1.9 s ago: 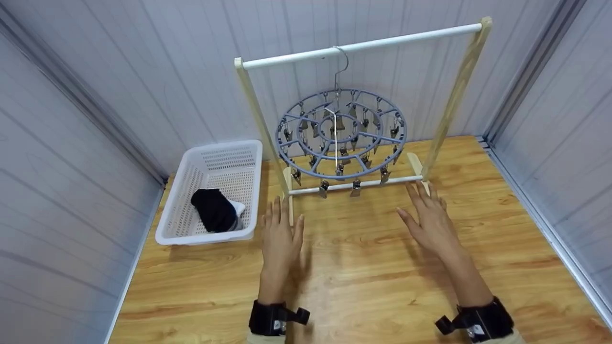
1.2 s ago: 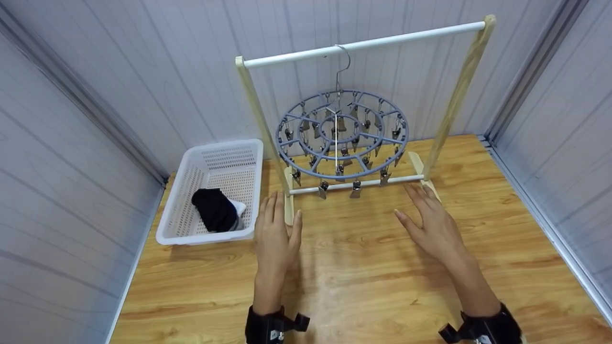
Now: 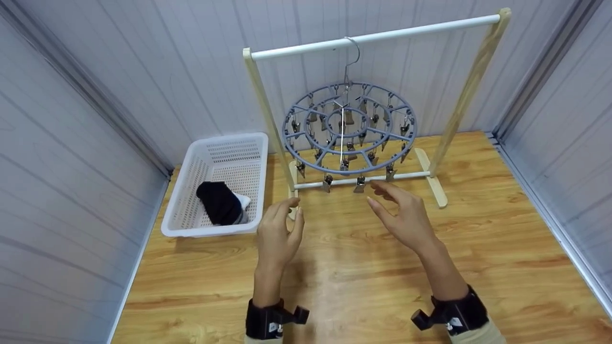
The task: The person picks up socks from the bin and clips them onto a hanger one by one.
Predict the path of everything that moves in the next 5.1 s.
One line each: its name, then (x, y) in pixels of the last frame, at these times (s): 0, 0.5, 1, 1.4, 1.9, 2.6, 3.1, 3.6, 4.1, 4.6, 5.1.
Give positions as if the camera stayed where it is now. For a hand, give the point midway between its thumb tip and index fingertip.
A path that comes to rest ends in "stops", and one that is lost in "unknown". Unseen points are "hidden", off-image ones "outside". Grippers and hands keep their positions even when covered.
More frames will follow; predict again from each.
left hand: (297, 203) (293, 206) (287, 207) (285, 206) (245, 196) (205, 189) (198, 196) unknown
right hand: (365, 190) (351, 182) (349, 183) (347, 184) stops

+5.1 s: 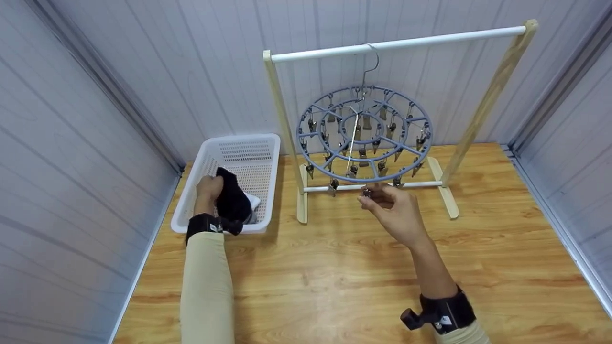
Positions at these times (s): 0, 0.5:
left hand: (216, 182) (225, 170)

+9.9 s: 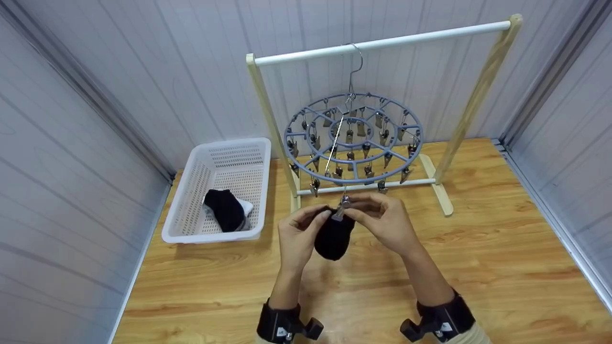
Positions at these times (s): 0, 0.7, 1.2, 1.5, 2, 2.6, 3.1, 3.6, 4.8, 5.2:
black sock: (334, 235) (312, 231) (308, 231) (307, 230) (308, 237) (314, 240) (310, 229) (314, 226) (339, 218) (339, 218)
left hand: (323, 207) (303, 202) (297, 202) (295, 202) (295, 203) (299, 205) (301, 204) (300, 204) (284, 196) (284, 197)
right hand: (344, 204) (368, 200) (367, 198) (356, 199) (351, 195) (356, 196) stops

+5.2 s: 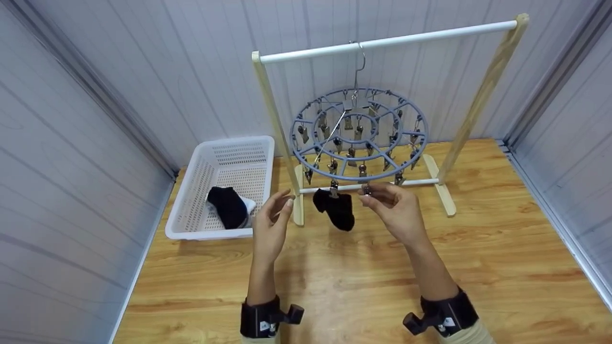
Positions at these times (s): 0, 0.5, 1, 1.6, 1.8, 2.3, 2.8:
left hand: (288, 194) (287, 194) (287, 194) (285, 194) (282, 193) (259, 180) (249, 174)

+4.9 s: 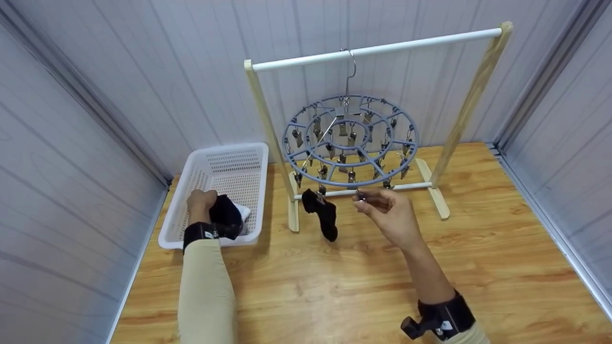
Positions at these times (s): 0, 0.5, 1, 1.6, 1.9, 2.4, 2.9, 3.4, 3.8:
black sock: (225, 212) (218, 214) (220, 214) (217, 207) (218, 207) (215, 200) (220, 200) (222, 193) (235, 188)
left hand: (206, 195) (197, 198) (203, 201) (201, 186) (202, 187) (200, 177) (205, 174) (209, 164) (220, 161)

